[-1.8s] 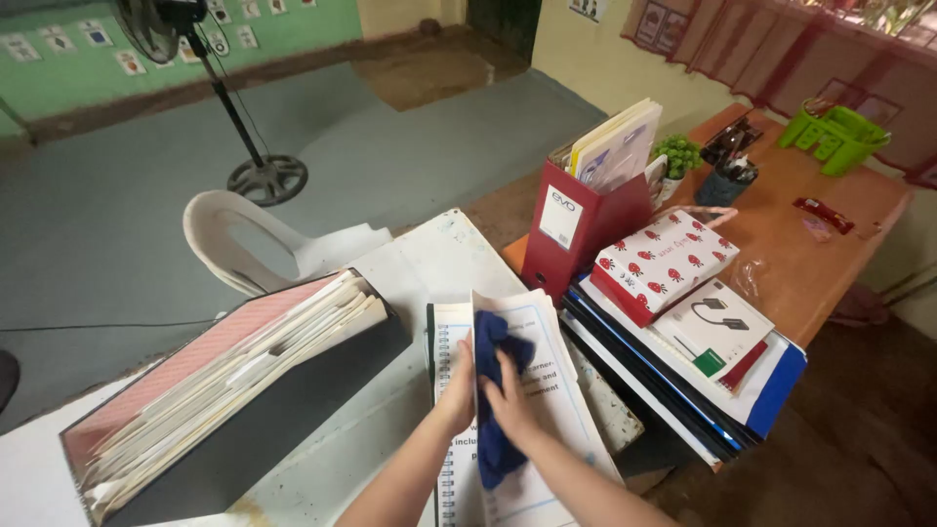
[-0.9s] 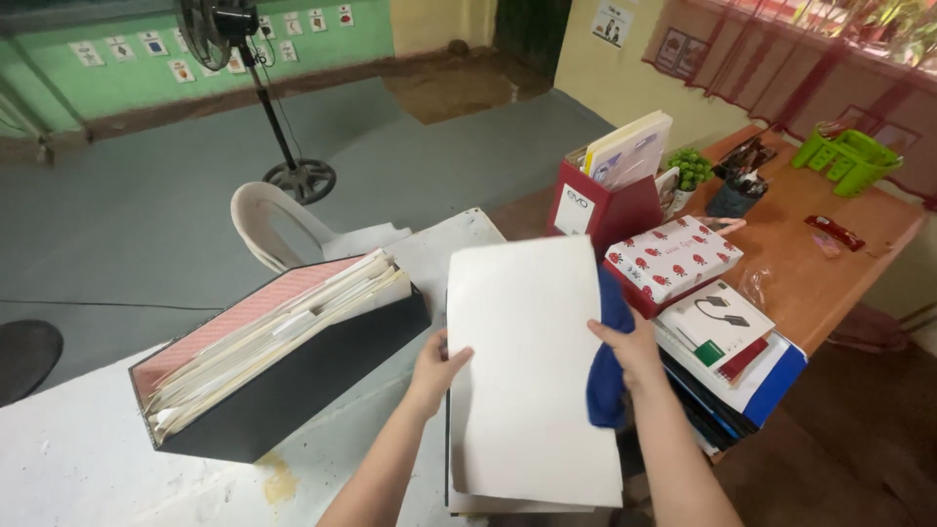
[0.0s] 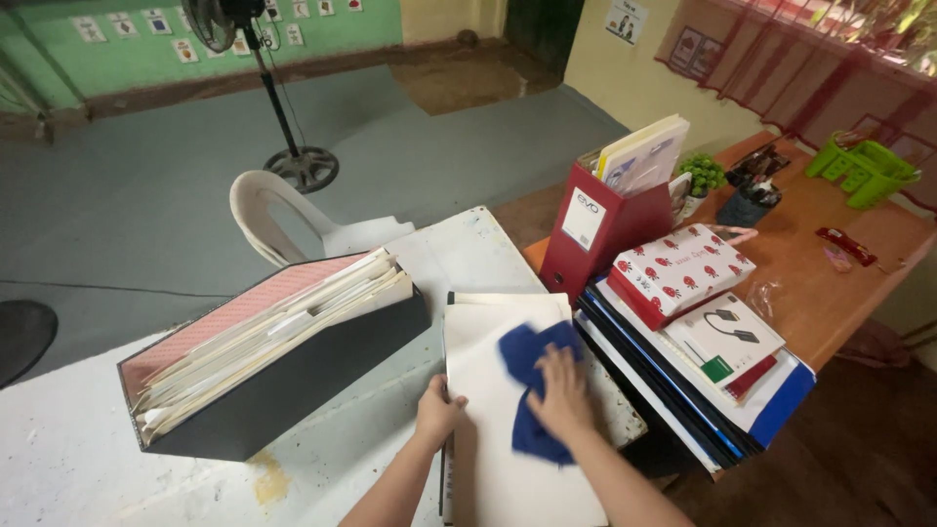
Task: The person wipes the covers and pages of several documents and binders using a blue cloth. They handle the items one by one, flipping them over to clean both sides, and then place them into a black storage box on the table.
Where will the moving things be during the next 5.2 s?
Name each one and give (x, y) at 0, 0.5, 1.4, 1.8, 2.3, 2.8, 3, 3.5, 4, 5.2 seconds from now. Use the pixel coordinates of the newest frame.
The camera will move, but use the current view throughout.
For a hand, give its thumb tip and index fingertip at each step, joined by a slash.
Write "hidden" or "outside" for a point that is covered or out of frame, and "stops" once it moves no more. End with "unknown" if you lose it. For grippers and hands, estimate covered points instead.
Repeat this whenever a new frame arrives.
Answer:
blue cloth: (539, 384) (495, 369) (529, 366) (539, 380) (518, 428) (511, 433) (520, 425) (475, 381) (514, 401) (641, 360)
white KRAs Objective 3.5 document folder: (517, 414) (515, 410) (514, 408) (514, 412) (517, 413) (519, 415) (514, 414) (515, 405) (512, 413) (587, 364)
right hand: (531, 392)/(539, 360) (485, 381)/(481, 352) (491, 364)/(506, 329) (514, 372)/(515, 343) (486, 435)/(488, 397) (479, 451)/(481, 410) (489, 430)/(488, 394) (450, 382)/(446, 353) (490, 388)/(495, 358) (612, 348)/(645, 300)

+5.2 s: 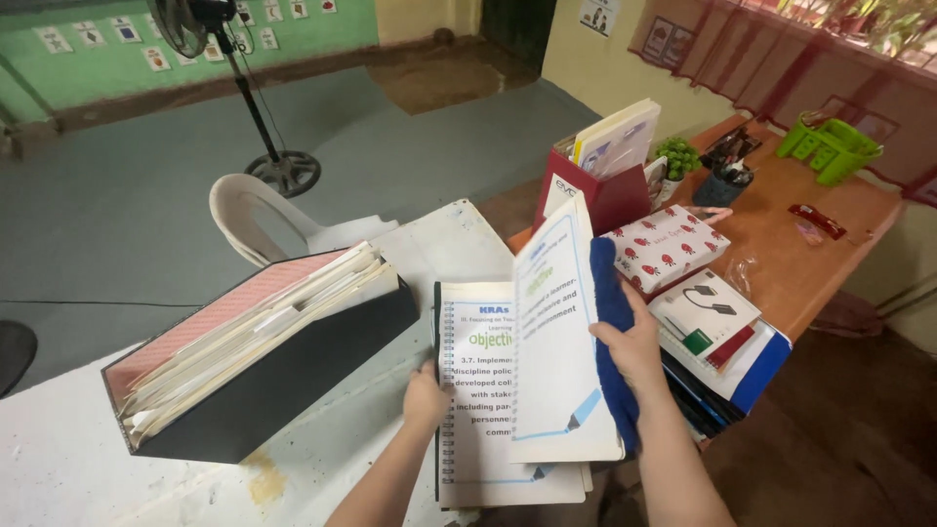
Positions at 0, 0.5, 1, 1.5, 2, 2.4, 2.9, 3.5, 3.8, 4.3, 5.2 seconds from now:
blue cloth: (615, 337) (618, 342) (623, 354) (644, 351) (586, 385) (593, 306) (494, 376) (481, 333) (522, 307) (521, 300) (523, 372)
white KRAs Objective 3.5 document folder: (564, 344) (567, 345) (568, 352) (559, 335) (524, 386) hidden hidden hidden hidden hidden hidden
white KRAs Objective 3.7 document folder: (489, 395) (494, 392) (496, 394) (464, 344) (458, 248) (507, 342) (507, 384) (506, 373) (509, 374) (513, 372) (517, 390)
left hand: (453, 389)/(434, 369) (476, 368)/(446, 343) (492, 365)/(463, 349) (463, 313)/(457, 279) (417, 253)/(399, 213) (452, 305)/(435, 277) (455, 354)/(446, 336) (449, 363)/(445, 334) (450, 361)/(443, 333) (453, 360)/(446, 338) (451, 363)/(450, 338)
right hand: (587, 327)/(617, 278) (589, 336)/(620, 285) (596, 346)/(620, 297) (612, 339)/(645, 299) (573, 375)/(586, 341) (592, 305)/(602, 280) (473, 405)/(476, 375) (465, 347)/(459, 316) (487, 299)/(502, 275) (498, 302)/(508, 274) (493, 379)/(504, 348)

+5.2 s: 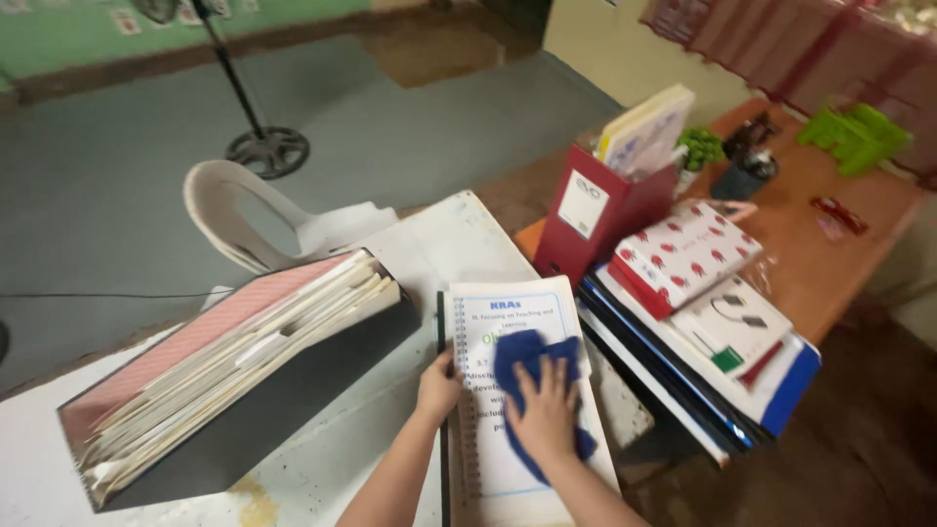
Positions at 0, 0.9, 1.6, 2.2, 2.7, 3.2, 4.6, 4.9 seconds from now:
blue cloth: (537, 388) (503, 444) (550, 386) (562, 377) (567, 371) (566, 380) (567, 409) (577, 397)
white KRAs Objective 3.7 document folder: (527, 403) (525, 406) (522, 406) (519, 396) (530, 403) (535, 421) (517, 441) (497, 433)
left hand: (458, 374)/(456, 346) (461, 372)/(457, 340) (457, 373)/(455, 341) (468, 375)/(444, 362) (470, 392)/(445, 379) (476, 435)/(448, 427) (477, 440)/(481, 404) (446, 456)/(419, 453)
right hand: (505, 396)/(517, 362) (481, 470)/(477, 427) (521, 391)/(536, 356) (538, 378)/(574, 333) (546, 374)/(565, 324) (547, 386)/(549, 333) (530, 434)/(538, 377) (539, 408)/(551, 368)

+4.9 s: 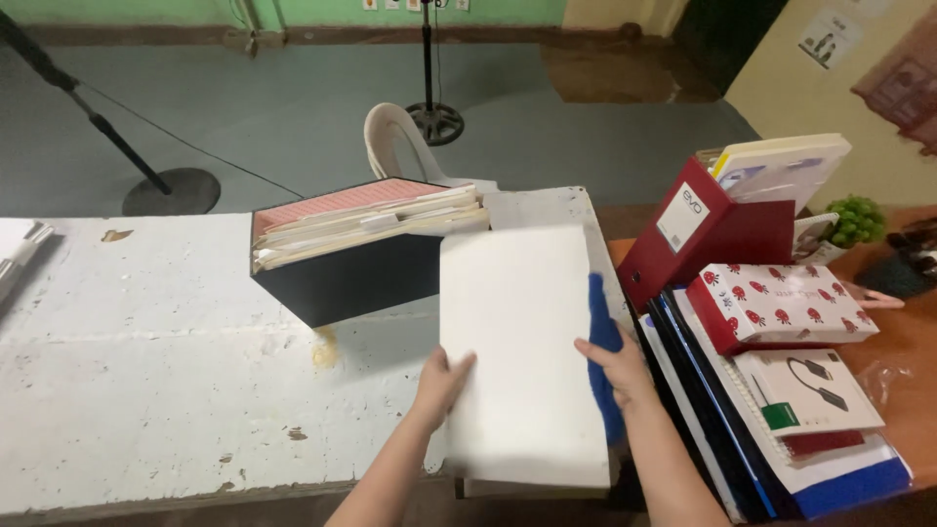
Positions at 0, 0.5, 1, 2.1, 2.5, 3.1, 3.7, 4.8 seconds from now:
blue cloth: (603, 351) (521, 389) (520, 349) (534, 392) (627, 313) (589, 332) (579, 314) (435, 225)
white KRAs Objective 3.7 document folder: (523, 356) (524, 380) (520, 383) (522, 361) (558, 353) (533, 375) (534, 365) (510, 330)
left hand: (475, 354)/(455, 351) (456, 396)/(458, 385) (470, 392)/(458, 381) (514, 377)/(518, 338) (545, 359)/(531, 319) (480, 369)/(465, 338) (476, 342)/(453, 327) (319, 234)/(317, 234)
right hand: (565, 345)/(589, 322) (485, 412)/(485, 375) (483, 362)/(481, 331) (527, 351)/(525, 347) (603, 326)/(617, 295) (600, 357)/(601, 323) (596, 342)/(585, 305) (457, 224)/(442, 206)

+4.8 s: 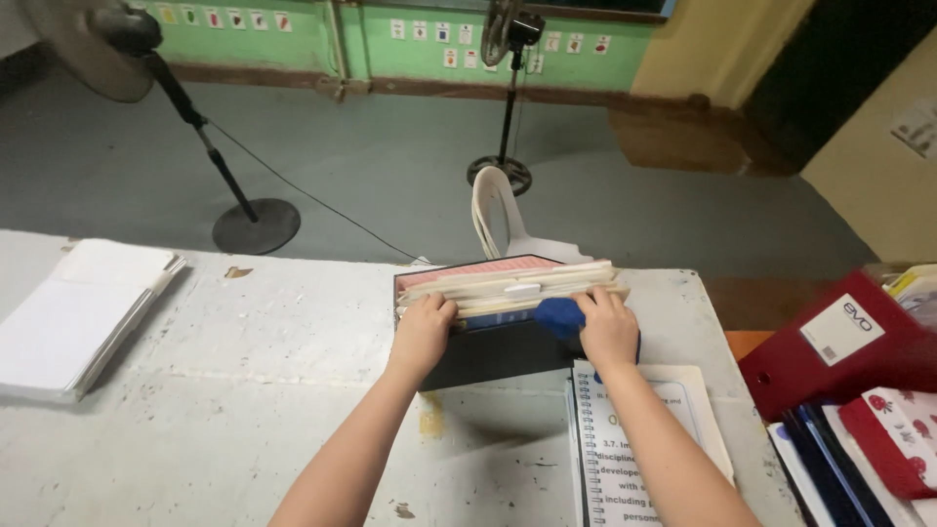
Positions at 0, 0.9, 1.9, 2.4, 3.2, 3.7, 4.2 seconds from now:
blue cloth: (564, 318) (574, 318) (573, 337) (574, 336) (574, 339) (577, 307) (523, 332)
colorful blue and yellow 4.3 document folder: (505, 312) (506, 305) (510, 314) (511, 312) (506, 316) (506, 304) (548, 302)
left hand: (450, 318)/(449, 318) (440, 313)/(445, 311) (457, 333)/(468, 302) (457, 333)/(472, 308) (450, 326)/(451, 326) (450, 310)/(449, 302) (462, 302)/(474, 295)
right hand: (588, 320)/(575, 300) (596, 325)/(580, 295) (595, 342)/(576, 314) (594, 339)/(575, 312) (595, 327)/(570, 306) (599, 300)/(577, 276) (535, 323)/(512, 291)

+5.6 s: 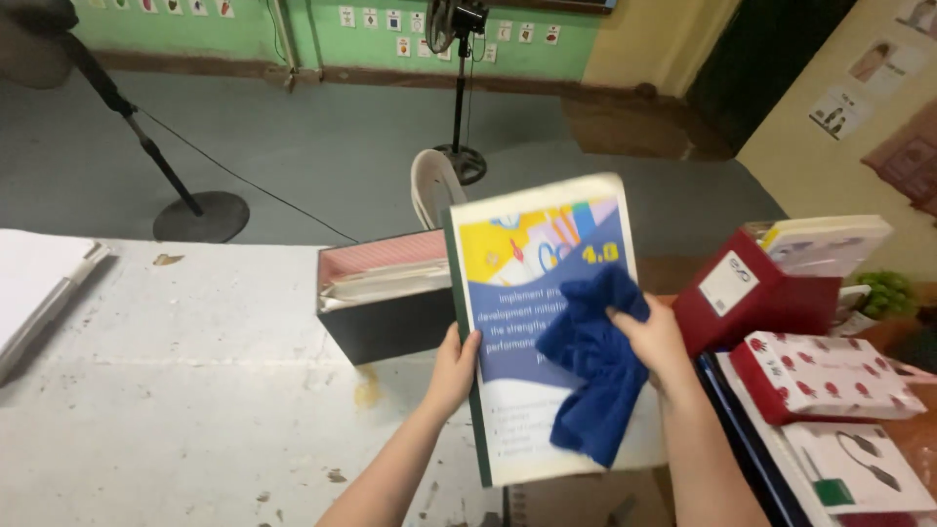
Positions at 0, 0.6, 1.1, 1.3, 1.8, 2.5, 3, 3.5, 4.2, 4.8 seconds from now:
blue cloth: (596, 359) (641, 466) (648, 457) (654, 427) (617, 376) (603, 378) (613, 375) (591, 469) (569, 393) (581, 430)
colorful blue and yellow 4.3 document folder: (553, 334) (616, 453) (608, 467) (600, 466) (599, 459) (594, 453) (597, 454) (598, 452) (594, 444) (596, 454)
left hand: (475, 330)/(470, 313) (559, 433)/(538, 403) (556, 443)/(532, 416) (549, 442)/(523, 417) (529, 433)/(517, 421) stops
right hand: (604, 316)/(613, 305) (652, 428)/(651, 421) (665, 413)/(689, 389) (647, 413)/(661, 386) (593, 393)/(599, 361) (572, 385)/(571, 356) (580, 369)/(588, 344) (566, 487)/(575, 436) (539, 384)/(549, 354) (551, 431)/(549, 393)

